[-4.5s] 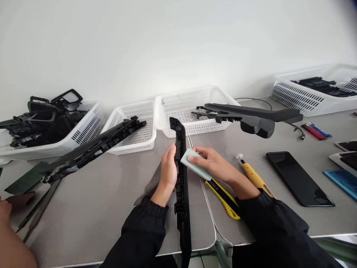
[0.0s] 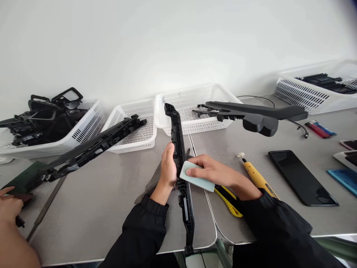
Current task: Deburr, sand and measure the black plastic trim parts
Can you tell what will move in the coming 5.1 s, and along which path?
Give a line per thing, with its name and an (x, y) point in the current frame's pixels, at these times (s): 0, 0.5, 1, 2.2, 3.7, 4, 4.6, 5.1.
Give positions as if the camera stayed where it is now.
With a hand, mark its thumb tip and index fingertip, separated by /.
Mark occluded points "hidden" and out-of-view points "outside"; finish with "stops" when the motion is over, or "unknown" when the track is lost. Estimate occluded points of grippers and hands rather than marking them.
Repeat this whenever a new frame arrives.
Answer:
long black plastic trim part: hidden (183, 171) hidden (178, 172) (169, 165) stops
pale green sanding block: (197, 176) (196, 171) (197, 179) (199, 179) (200, 200) (204, 199) (199, 200) (195, 188)
right hand: (183, 173)/(193, 175) (184, 170)/(196, 173) (184, 178)/(194, 177) (186, 183)/(197, 178) (192, 215)/(194, 196) (195, 214)/(199, 199) (190, 212)/(197, 192) (183, 197)/(194, 181)

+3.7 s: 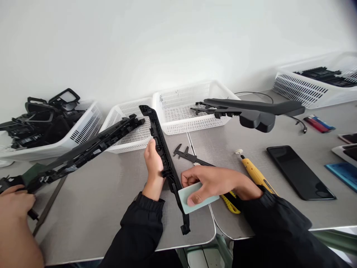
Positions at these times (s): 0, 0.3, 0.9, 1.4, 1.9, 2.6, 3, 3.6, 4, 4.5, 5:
long black plastic trim part: (168, 164) (168, 164) (169, 164) (170, 165) (170, 165) (185, 170) (190, 173) (181, 175) (180, 176) (176, 173) (177, 178)
pale green sanding block: (198, 197) (203, 197) (196, 198) (193, 186) (197, 176) (200, 146) (209, 141) (205, 145) (203, 144) (203, 149) (197, 149)
left hand: (151, 138)/(158, 140) (150, 139)/(159, 144) (154, 138)/(157, 148) (157, 138)/(160, 147) (156, 138)/(161, 141) (179, 142)/(186, 147) (184, 144)/(188, 139) (173, 139)/(184, 142) (170, 139)/(189, 141) (170, 137)/(179, 151) unknown
right hand: (190, 213)/(192, 194) (193, 212)/(197, 196) (188, 209)/(195, 190) (181, 195)/(193, 179) (183, 180)/(195, 172) (197, 137)/(203, 145) (209, 127)/(209, 132) (199, 137)/(203, 139) (198, 139)/(201, 142) (203, 139)/(201, 135) (192, 149)/(191, 148)

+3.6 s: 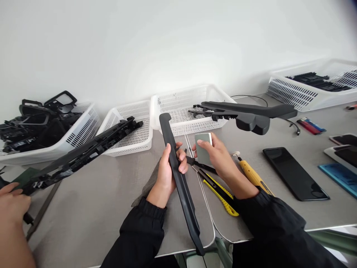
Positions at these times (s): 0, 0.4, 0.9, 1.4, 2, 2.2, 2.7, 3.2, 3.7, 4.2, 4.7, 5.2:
long black plastic trim part: (180, 177) (179, 179) (175, 176) (176, 180) (177, 186) (180, 188) (180, 199) (177, 196) (176, 206) (176, 205) stops
pale green sanding block: (204, 147) (202, 147) (201, 151) (196, 152) (203, 165) stops
yellow rotary tool: (252, 174) (252, 174) (252, 174) (252, 174) (252, 174) (252, 174) (228, 199) (226, 197) (224, 207) (222, 207) (226, 202) (226, 202)
left hand: (172, 142)/(183, 145) (168, 141)/(187, 144) (168, 139)/(177, 154) unknown
right hand: (197, 139)/(201, 141) (197, 141)/(199, 144) (201, 142)/(199, 137) (191, 152)/(190, 150) (205, 155)/(203, 153) (239, 175)/(243, 165) (237, 205)/(222, 186) (241, 222)/(222, 187) (236, 225)/(220, 196) (236, 225)/(220, 196) (237, 221)/(221, 192) (239, 221)/(222, 192)

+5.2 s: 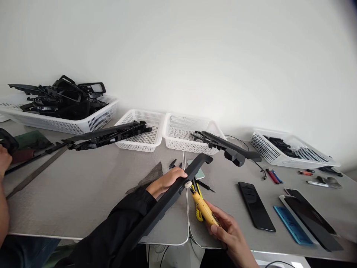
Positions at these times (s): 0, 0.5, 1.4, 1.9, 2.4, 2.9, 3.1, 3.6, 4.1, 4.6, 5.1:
long black plastic trim part: (168, 199) (168, 199) (169, 196) (169, 197) (170, 198) (169, 200) (171, 199) (171, 202) (171, 200) (173, 195) (175, 174)
yellow rotary tool: (205, 210) (205, 212) (205, 223) (199, 225) (193, 236) (195, 227) (196, 227) (195, 231) (191, 247) (190, 248) (201, 215)
left hand: (188, 175)/(182, 183) (188, 176)/(181, 182) (188, 170)/(181, 178) (186, 166)/(183, 175) (188, 166)/(181, 175) (189, 168)/(181, 176) (190, 170)/(182, 179) (192, 171)/(181, 180) (190, 167)/(179, 176) (187, 163)/(179, 175) (178, 155)/(179, 154)
right hand: (211, 225)/(203, 203) (211, 226)/(203, 205) (213, 238)/(203, 215) (207, 239)/(200, 217) (202, 257)/(195, 228) (203, 242)/(196, 220) (204, 238)/(197, 216) (204, 243)/(196, 220) (200, 262)/(192, 233) (200, 263)/(193, 233) (207, 230)/(198, 210)

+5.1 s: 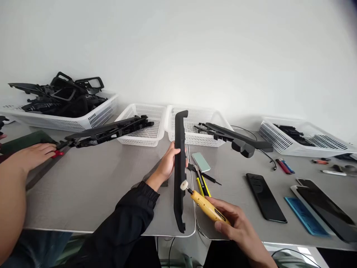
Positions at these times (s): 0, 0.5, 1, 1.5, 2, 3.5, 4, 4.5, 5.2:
long black plastic trim part: (180, 168) (185, 157) (190, 158) (191, 158) (191, 159) (189, 160) (189, 162) (186, 166) (185, 175)
yellow rotary tool: (208, 208) (211, 207) (205, 206) (204, 207) (209, 196) (209, 184) (209, 186) (213, 180) (211, 184)
left hand: (182, 148)/(183, 147) (189, 149)/(192, 145) (192, 152)/(197, 145) (192, 154)/(199, 146) (192, 154)/(197, 146) (191, 153)/(194, 148) (192, 153)/(192, 151) (190, 155)/(194, 148) (195, 152)/(192, 160)
right hand: (214, 222)/(205, 202) (217, 219)/(208, 200) (210, 216)/(202, 199) (210, 214)/(202, 198) (213, 206)/(203, 190) (214, 193)/(206, 180) (214, 195)/(206, 181) (218, 191)/(210, 176) (217, 195)/(207, 181)

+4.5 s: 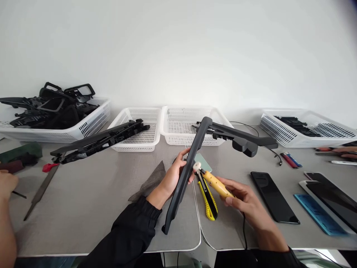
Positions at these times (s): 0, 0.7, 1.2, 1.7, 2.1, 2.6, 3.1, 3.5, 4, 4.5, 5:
long black plastic trim part: (186, 172) (185, 182) (181, 188) (182, 188) (181, 190) (179, 194) (181, 195) (180, 195) (177, 197) stops
yellow rotary tool: (216, 185) (214, 190) (216, 191) (214, 193) (214, 192) (219, 188) (217, 188) (218, 186) (215, 193) (215, 190) (216, 187)
left hand: (189, 160)/(193, 151) (193, 157)/(192, 165) (192, 163)/(193, 163) (192, 161)/(200, 155) (192, 162)/(199, 155) (194, 159)/(194, 174) (193, 158)/(194, 176) (192, 157)/(196, 178) (192, 156)/(198, 162) (194, 159)/(198, 167) (194, 159)/(199, 169)
right hand: (223, 198)/(212, 180) (221, 203)/(210, 186) (222, 202)/(211, 185) (220, 204)/(209, 186) (221, 200)/(211, 184) (223, 201)/(213, 183) (223, 203)/(211, 186) (224, 198)/(212, 181) (222, 203)/(210, 185) stops

